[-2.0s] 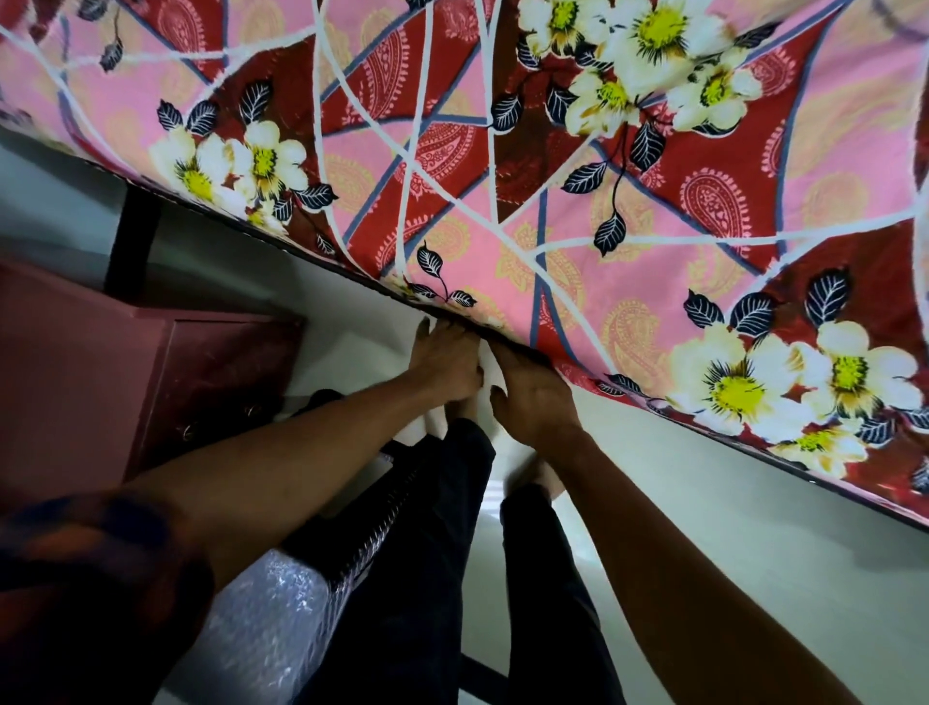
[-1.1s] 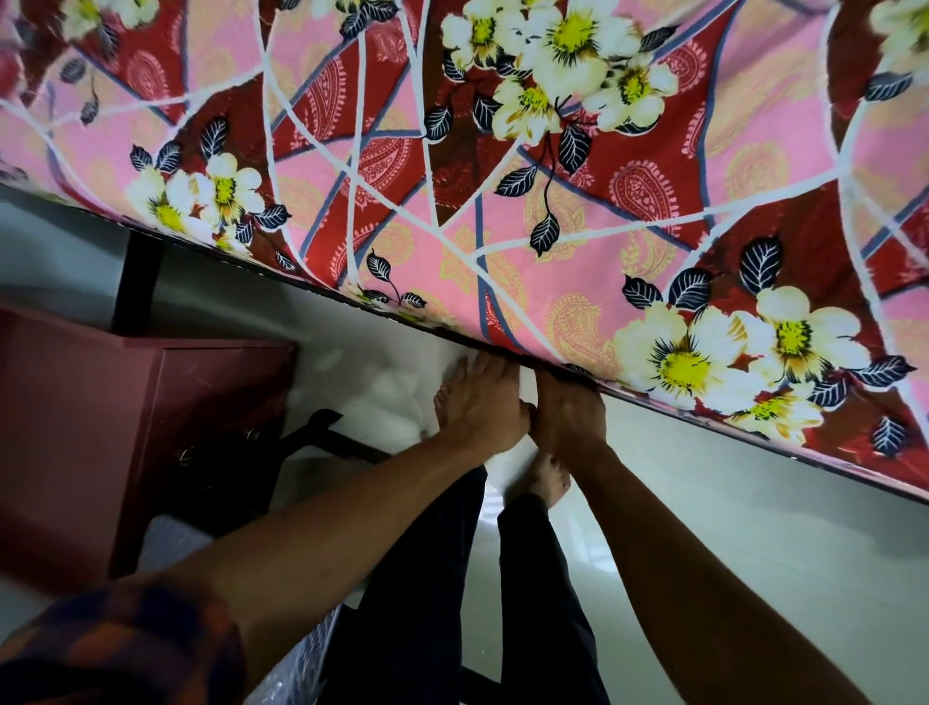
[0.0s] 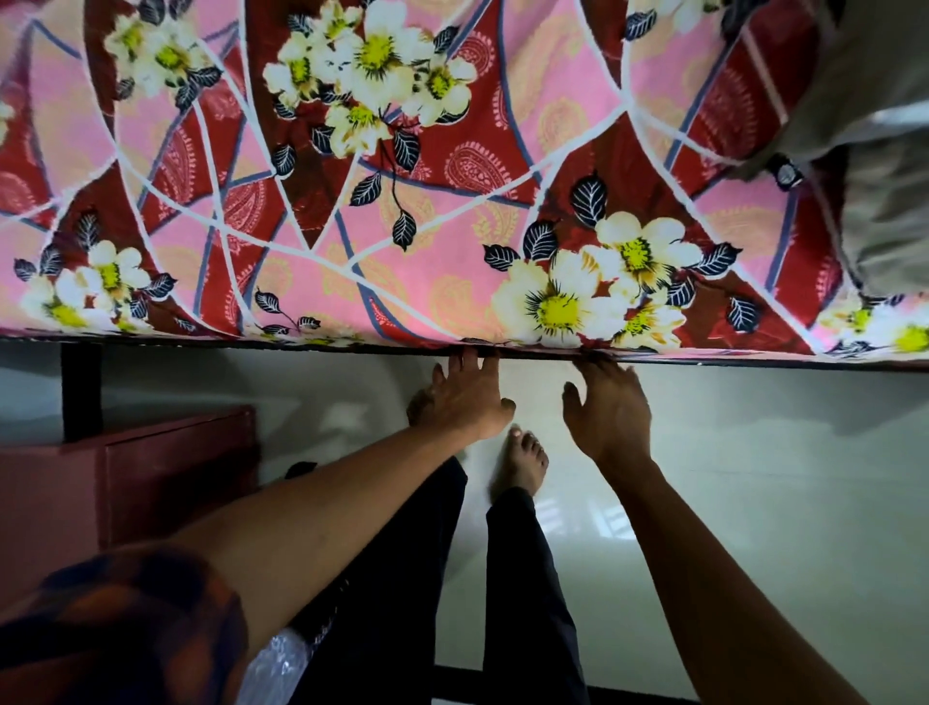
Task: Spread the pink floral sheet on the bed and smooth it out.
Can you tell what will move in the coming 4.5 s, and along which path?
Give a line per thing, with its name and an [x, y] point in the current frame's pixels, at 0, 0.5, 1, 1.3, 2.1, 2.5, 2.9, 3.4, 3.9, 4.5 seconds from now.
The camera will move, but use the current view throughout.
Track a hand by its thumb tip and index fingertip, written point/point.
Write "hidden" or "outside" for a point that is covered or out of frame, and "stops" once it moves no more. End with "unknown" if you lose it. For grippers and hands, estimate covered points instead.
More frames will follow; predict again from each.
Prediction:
pink floral bed sheet: [436, 174] [449, 162] [458, 125] [437, 53] [741, 63] outside outside outside outside outside
left hand: [509, 401]/[491, 345] [557, 411]/[555, 348] [638, 339]/[655, 325] [638, 271]/[660, 198] outside outside outside outside outside outside
right hand: [574, 391]/[579, 361] [614, 377]/[614, 356] [663, 362]/[654, 357] [680, 273]/[684, 255] outside outside outside outside outside outside

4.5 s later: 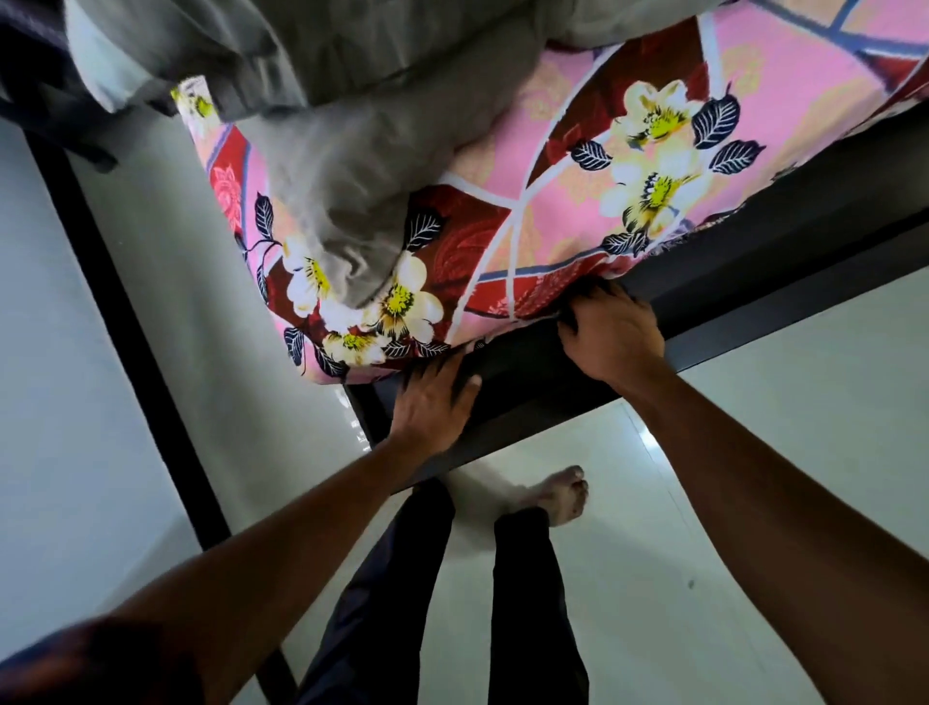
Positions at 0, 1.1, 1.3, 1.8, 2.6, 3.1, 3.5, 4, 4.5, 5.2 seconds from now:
pink floral bed sheet: [501, 196] [503, 203] [501, 197] [499, 198] [705, 64] outside outside outside outside outside
left hand: [473, 374]/[455, 347] [512, 337]/[493, 324] [520, 357]/[504, 329] [529, 334]/[510, 313] [846, 82]/[873, 8] outside outside outside outside outside
right hand: [563, 321]/[570, 301] [527, 348]/[517, 315] [522, 347]/[510, 299] [538, 338]/[529, 305] outside outside outside outside outside outside

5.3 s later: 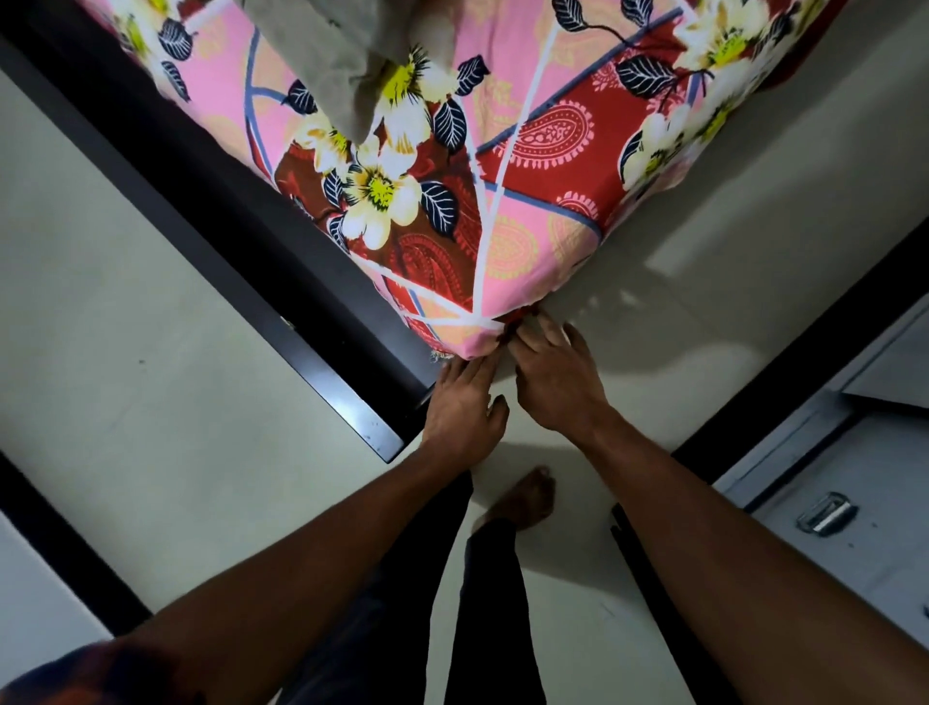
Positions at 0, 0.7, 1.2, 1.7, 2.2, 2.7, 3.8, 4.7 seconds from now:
pink floral bed sheet: [457, 131] [459, 140] [492, 112] [505, 89] [551, 82] [567, 74] outside outside
left hand: [501, 404]/[493, 348] [535, 381]/[503, 333] [548, 408]/[514, 364] [590, 338]/[540, 302] [618, 311]/[553, 287] [650, 278]/[600, 239] [789, 188]/[727, 128] outside/[861, 12]
right hand: [525, 381]/[517, 347] [531, 346]/[522, 339] [560, 351]/[547, 310] [585, 326]/[550, 298] [638, 274]/[617, 244] [652, 249]/[615, 221] [821, 127]/[789, 94] outside

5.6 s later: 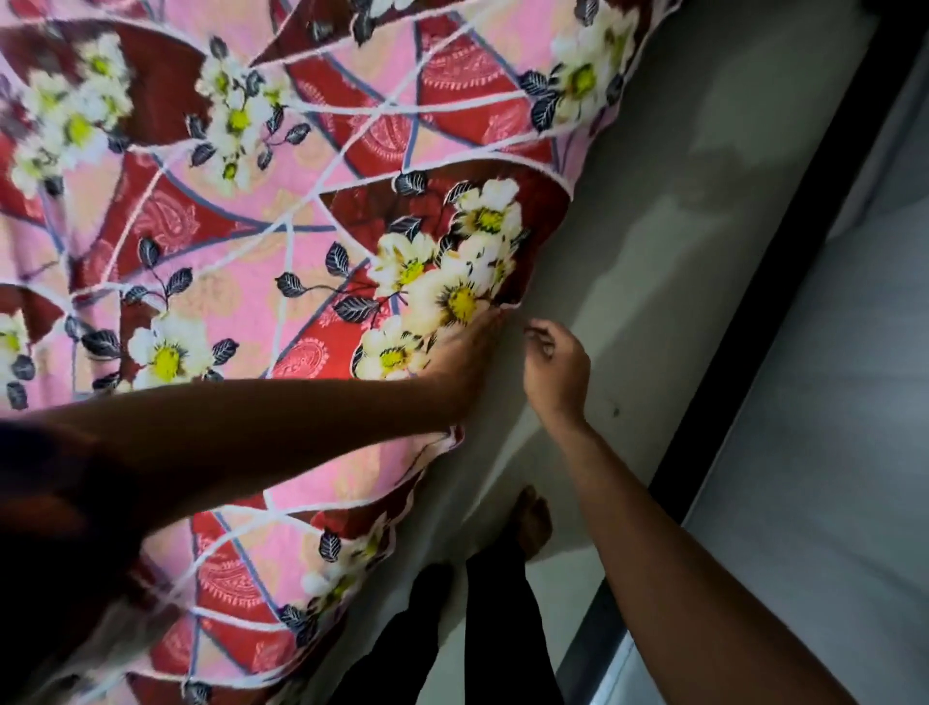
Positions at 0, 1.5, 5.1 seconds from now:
pink floral bed sheet: [269, 276] outside outside
left hand: [457, 400]/[477, 346] outside outside
right hand: [532, 335]/[524, 325] outside outside

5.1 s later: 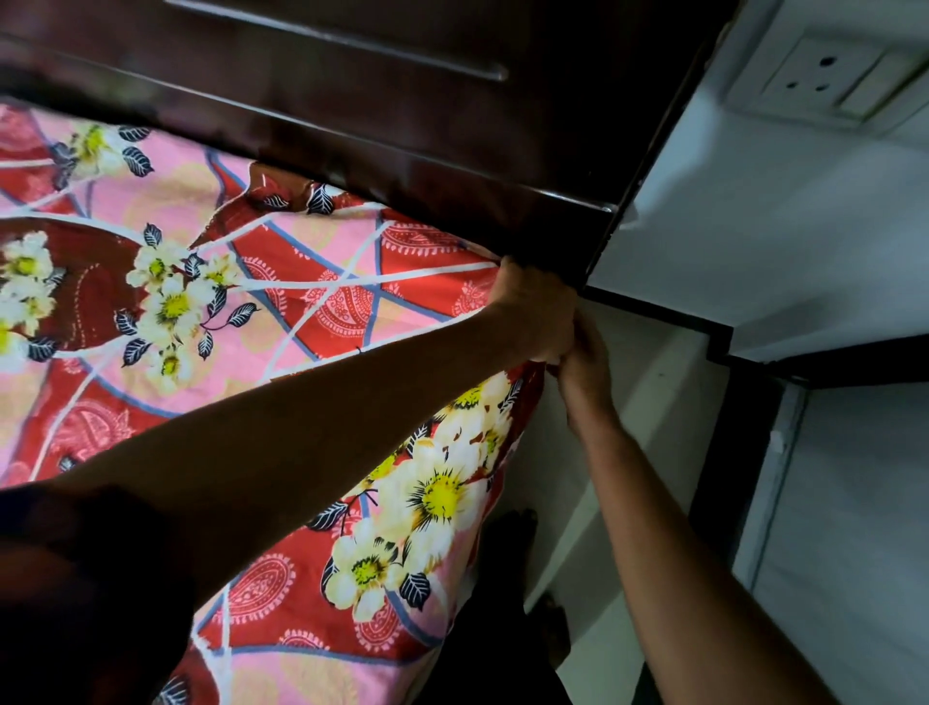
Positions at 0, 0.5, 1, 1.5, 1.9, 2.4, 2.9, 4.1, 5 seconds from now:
pink floral bed sheet: [239, 356] [216, 384] [208, 399] [164, 445] [118, 542] outside outside outside outside
left hand: [554, 318]/[538, 310] [549, 327]/[541, 278] [502, 307]/[477, 248] [425, 361]/[384, 309] [396, 550]/[372, 494] outside outside outside outside
right hand: [555, 334]/[545, 312] [537, 369]/[524, 351] [570, 365]/[573, 341] [455, 311]/[477, 257] [356, 434]/[362, 391] [356, 638]/[354, 603] outside outside outside

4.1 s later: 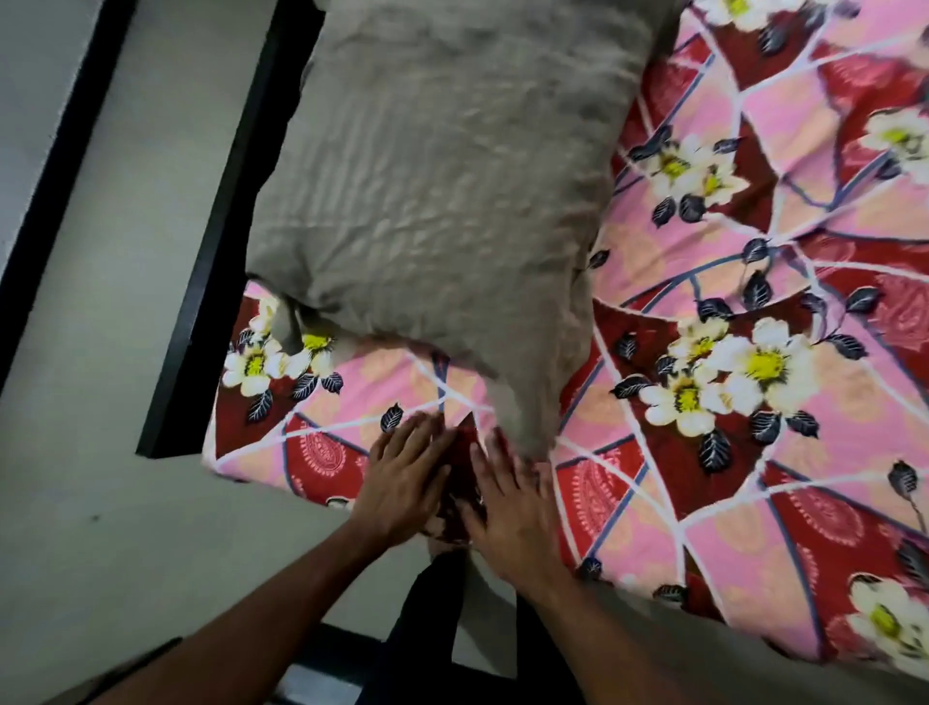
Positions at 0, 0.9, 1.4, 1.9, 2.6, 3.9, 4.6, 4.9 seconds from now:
pink floral bed sheet: [711, 392] [544, 474] [524, 480] [619, 439] [774, 400] outside outside outside
left hand: [443, 467]/[448, 427] [257, 406]/[229, 382] [335, 439]/[329, 394] [350, 493]/[359, 452] [603, 544]/[611, 490] [885, 587]/[903, 537] outside outside
right hand: [463, 499]/[478, 449] [321, 462]/[322, 417] [318, 531]/[311, 485] [454, 476]/[453, 430] [660, 441]/[667, 403] outside outside outside

